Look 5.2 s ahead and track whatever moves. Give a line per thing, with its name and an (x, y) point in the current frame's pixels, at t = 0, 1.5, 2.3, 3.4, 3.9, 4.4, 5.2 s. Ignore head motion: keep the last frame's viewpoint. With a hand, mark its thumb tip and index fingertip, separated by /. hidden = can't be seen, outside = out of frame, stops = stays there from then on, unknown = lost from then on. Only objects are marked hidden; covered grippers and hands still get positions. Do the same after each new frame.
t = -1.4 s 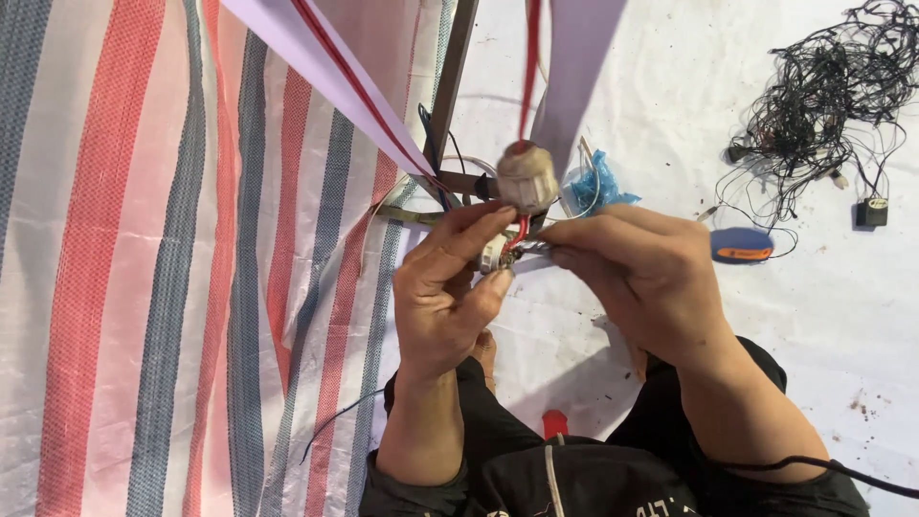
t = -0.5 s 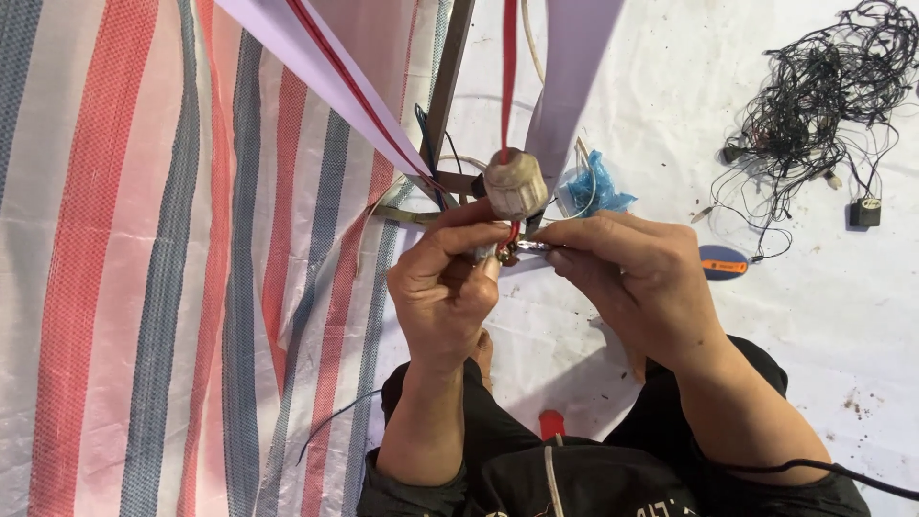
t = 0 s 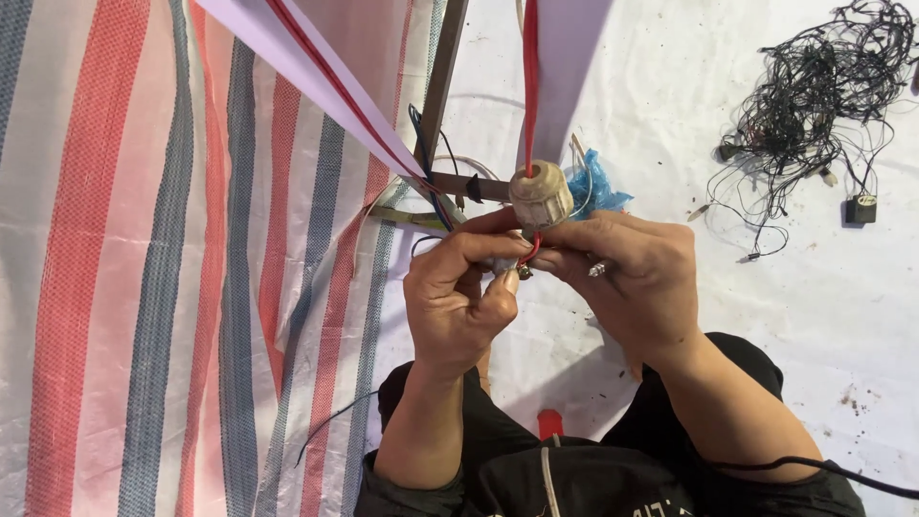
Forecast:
screwdriver with blue and orange handle: (597, 269) (584, 235) (592, 345) (530, 302) (536, 293) (537, 293) (552, 288)
white lamp socket on red cord: (538, 210) (513, 199) (401, 177) (342, 197) stops
left hand: (509, 287)/(520, 252) (490, 263)/(497, 239) (418, 222)/(405, 211) (367, 246)/(339, 232) (373, 246)/(347, 238) (379, 235)/(350, 232) (368, 231)/(347, 232)
right hand: (534, 264)/(543, 242) (553, 244)/(552, 213) (598, 282)/(574, 294) (560, 352)/(567, 303) (566, 347)/(572, 298) (569, 344)/(575, 292) (608, 312)/(624, 314)

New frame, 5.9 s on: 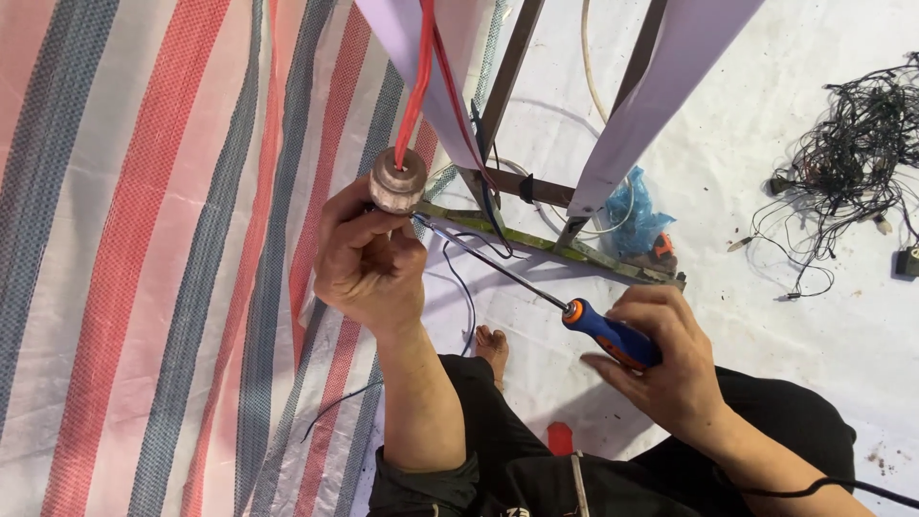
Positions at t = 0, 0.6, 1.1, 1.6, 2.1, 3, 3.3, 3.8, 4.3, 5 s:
screwdriver with blue and orange handle: (557, 303) (545, 313) (541, 307) (537, 307) (532, 314) (537, 302) (536, 309) (542, 310) (544, 333) (537, 333)
white lamp socket on red cord: (398, 188) (399, 191) (394, 197) (389, 202) (388, 203) (400, 206) (392, 206) (399, 206) (415, 202) (414, 199)
left hand: (416, 226)/(396, 217) (412, 225)/(396, 219) (415, 227)/(394, 231) (404, 223)/(393, 233) (391, 226)/(388, 233) (398, 231)/(396, 236) (397, 231)/(393, 237) (405, 224)/(388, 239) (418, 232)/(404, 231) (422, 231)/(408, 228)
right hand: (583, 368)/(613, 310) (592, 353)/(571, 327) (570, 384)/(583, 318) (574, 367)/(582, 323) (584, 364)/(569, 327) (576, 339)/(563, 304) (569, 356)/(570, 327) (565, 352)/(576, 313) (593, 361)/(557, 364) (574, 355)/(545, 359)

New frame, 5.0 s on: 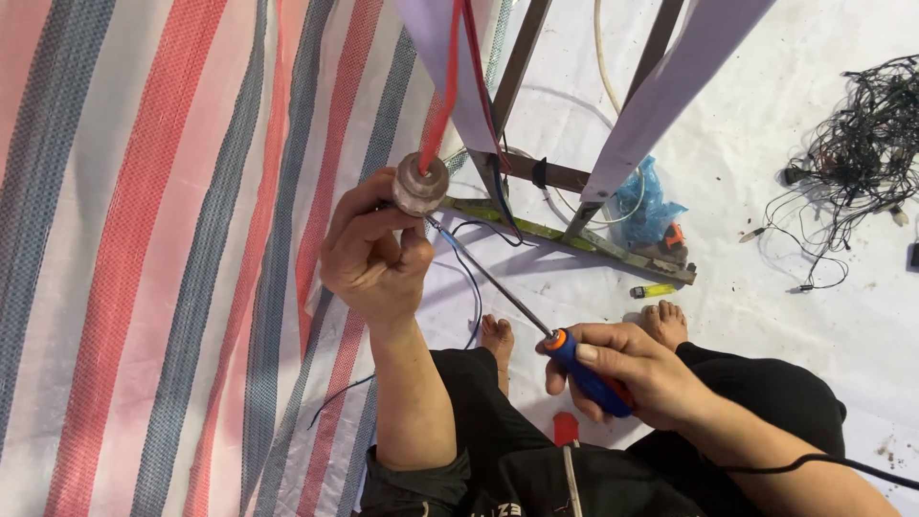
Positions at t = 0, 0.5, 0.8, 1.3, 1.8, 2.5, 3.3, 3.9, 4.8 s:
screwdriver with blue and orange handle: (543, 327) (544, 307) (544, 312) (558, 293) (567, 312) (575, 313) (583, 303) (574, 318) (575, 310)
white lamp socket on red cord: (419, 191) (420, 191) (413, 193) (435, 172) (428, 200) (415, 193) (434, 200) stops
left hand: (427, 223)/(413, 220) (426, 219)/(411, 220) (424, 225)/(405, 222) (430, 219)/(407, 197) (348, 231)/(388, 208) (367, 216)/(335, 190) (399, 217)/(374, 198) (399, 223)/(374, 202) (396, 226)/(385, 200)
right hand: (580, 350)/(550, 354) (571, 345)/(553, 325) (561, 363)/(563, 309) (586, 332)/(585, 276) (594, 344)/(591, 293) (601, 336)/(600, 295) (617, 325)/(608, 282) (598, 360)/(593, 300) (593, 331)/(606, 292)

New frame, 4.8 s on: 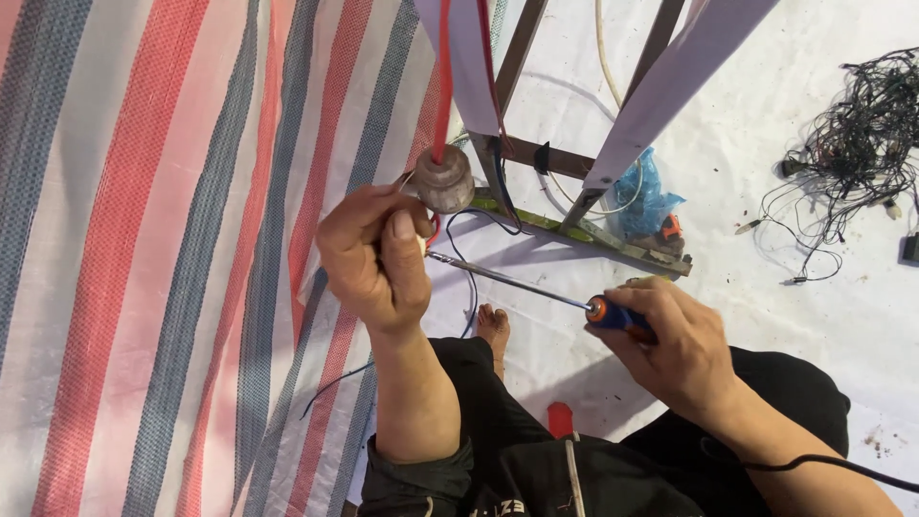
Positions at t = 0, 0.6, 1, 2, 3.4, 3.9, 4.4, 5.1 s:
screwdriver with blue and orange handle: (577, 303) (592, 301) (582, 333) (556, 309) (582, 350) (569, 289) (582, 287) (590, 291)
white lamp socket on red cord: (442, 191) (449, 193) (457, 195) (454, 196) (469, 202) (462, 179) (473, 182) (493, 189)
left hand: (400, 214)/(389, 187) (406, 210)/(398, 195) (413, 213)/(406, 199) (415, 215)/(411, 202) (423, 202)/(399, 195) (400, 181)/(366, 149) (415, 181)/(381, 153) (457, 187)/(423, 164)
right hand: (595, 324)/(609, 284) (616, 329)/(612, 282) (614, 367)/(584, 316) (593, 345)/(571, 297) (610, 371)/(550, 336) (606, 319)/(577, 274) (625, 317)/(594, 272) (643, 344)/(605, 282)

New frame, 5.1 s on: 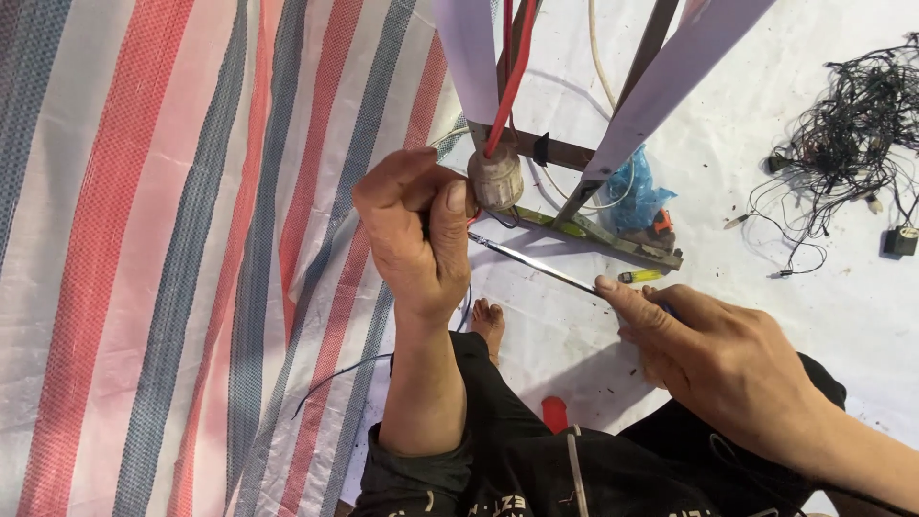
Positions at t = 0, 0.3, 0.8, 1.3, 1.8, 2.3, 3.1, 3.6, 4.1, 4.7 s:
screwdriver with blue and orange handle: (589, 289) (586, 297) (695, 228) (703, 237) (727, 227) (728, 223) (745, 255) (736, 237) (746, 253) (724, 205)
white lamp socket on red cord: (494, 185) (500, 187) (558, 174) (610, 222) (624, 224) (611, 201) (618, 192) (616, 207) (615, 205) (594, 178)
left hand: (457, 183)/(422, 159) (457, 188)/(430, 176) (513, 208)/(504, 163) (579, 245)/(564, 205) (615, 289)/(583, 221) (590, 259)/(583, 225) (613, 271)/(605, 221) (617, 255)/(621, 231) (628, 257)/(627, 228) (582, 255)/(584, 207)
right hand: (641, 342)/(604, 280) (633, 359)/(584, 293) (612, 293)/(615, 275) (603, 272)/(612, 249) (628, 262)/(627, 264) (624, 257)/(618, 253) (628, 255)/(629, 245) (628, 250)/(627, 239) (631, 251)/(630, 246) (646, 240)/(627, 230)

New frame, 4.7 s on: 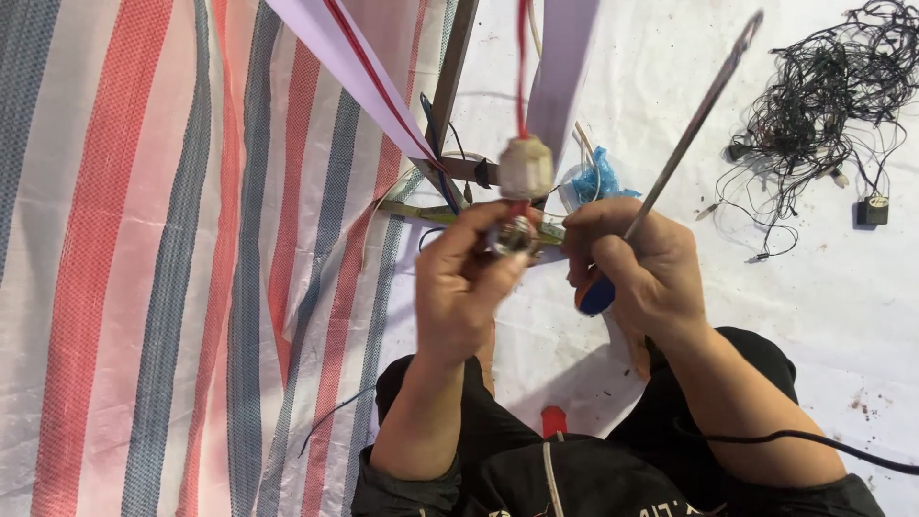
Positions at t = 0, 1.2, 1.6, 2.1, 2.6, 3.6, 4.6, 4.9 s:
screwdriver with blue and orange handle: (653, 194) (559, 257) (569, 242) (578, 231) (630, 257) (635, 276) (603, 327) (614, 313)
white lamp socket on red cord: (524, 184) (433, 165) (430, 168) (440, 165) (494, 182) (515, 207) (533, 214) (528, 214)
left hand: (523, 258)/(520, 212) (450, 243)/(431, 193) (447, 231)/(429, 185) (456, 241)/(437, 189) (496, 246)/(491, 206) (521, 266)/(512, 238) (530, 273)/(533, 243) (533, 266)/(531, 240)
right hand: (586, 236)/(568, 228) (587, 279)/(569, 259) (586, 249)/(583, 233) (590, 231)/(594, 228) (539, 239)/(545, 222) (534, 244)/(534, 245) (535, 248)/(533, 256) (544, 243)/(545, 248)

